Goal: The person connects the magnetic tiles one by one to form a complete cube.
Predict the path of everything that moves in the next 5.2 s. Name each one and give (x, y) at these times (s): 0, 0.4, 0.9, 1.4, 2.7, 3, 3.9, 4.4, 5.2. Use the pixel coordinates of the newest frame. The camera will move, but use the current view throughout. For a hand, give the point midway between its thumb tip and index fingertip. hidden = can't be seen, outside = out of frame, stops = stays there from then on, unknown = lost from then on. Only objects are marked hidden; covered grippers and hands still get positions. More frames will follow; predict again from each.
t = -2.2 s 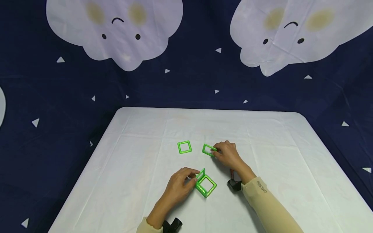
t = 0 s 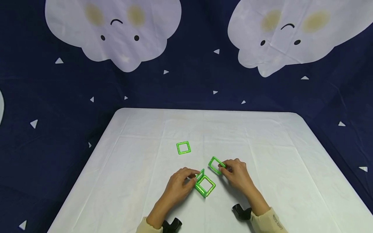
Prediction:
green square magnetic tile: (217, 166) (217, 170) (217, 172) (213, 174) (212, 176) (211, 176) (211, 175) stops
right hand: (220, 168) (220, 172) (220, 175) (217, 177) (214, 179) (213, 180) (213, 178) (214, 177) (213, 175)

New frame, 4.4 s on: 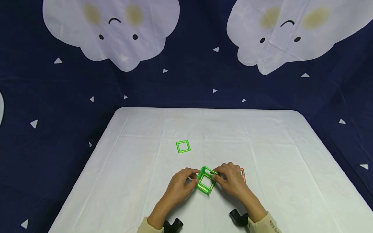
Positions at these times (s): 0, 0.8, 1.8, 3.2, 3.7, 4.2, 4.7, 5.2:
right hand: (213, 176) (212, 174) (213, 170) (210, 152) (201, 144) (193, 141) (188, 142) (186, 143)

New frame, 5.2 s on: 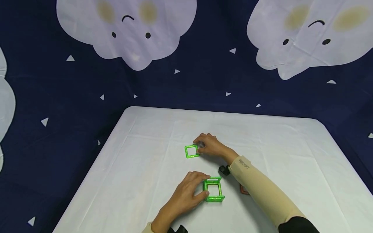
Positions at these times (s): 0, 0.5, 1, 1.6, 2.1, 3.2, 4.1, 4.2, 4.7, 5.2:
green square magnetic tile: (192, 151) (192, 151) (192, 151) (193, 151) (192, 151) (194, 153) (197, 153) (199, 151) (211, 150) (217, 153)
right hand: (195, 148) (194, 149) (194, 149) (195, 149) (195, 149) (198, 153) (201, 155) (203, 154) (214, 154) (221, 158)

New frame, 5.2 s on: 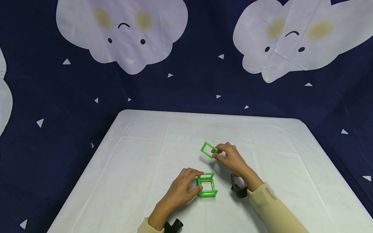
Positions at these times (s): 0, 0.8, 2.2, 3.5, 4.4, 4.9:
green square magnetic tile: (209, 150) (216, 158) (221, 176) (220, 182) (218, 183) (216, 183)
right hand: (213, 155) (220, 164) (224, 183) (222, 190) stops

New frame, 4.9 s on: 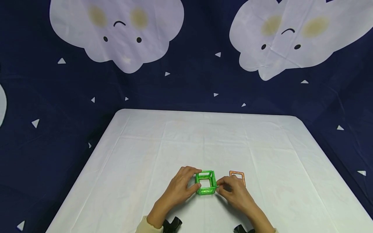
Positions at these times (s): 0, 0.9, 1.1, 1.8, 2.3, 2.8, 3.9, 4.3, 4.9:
orange square magnetic tile: (237, 179) (237, 179) (237, 179) (238, 178) (237, 178) (238, 178) (240, 175) (238, 173) (230, 171)
right hand: (218, 188) (236, 178) (240, 177) (243, 179) (243, 179) (243, 179) (245, 178) (243, 176) (235, 174)

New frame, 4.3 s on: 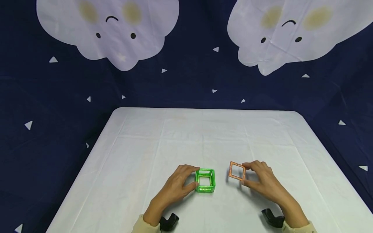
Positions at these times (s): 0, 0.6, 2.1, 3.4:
orange square magnetic tile: (237, 172) (229, 170) (207, 175) (206, 177)
right hand: (243, 175) (234, 173) (213, 178) (211, 180)

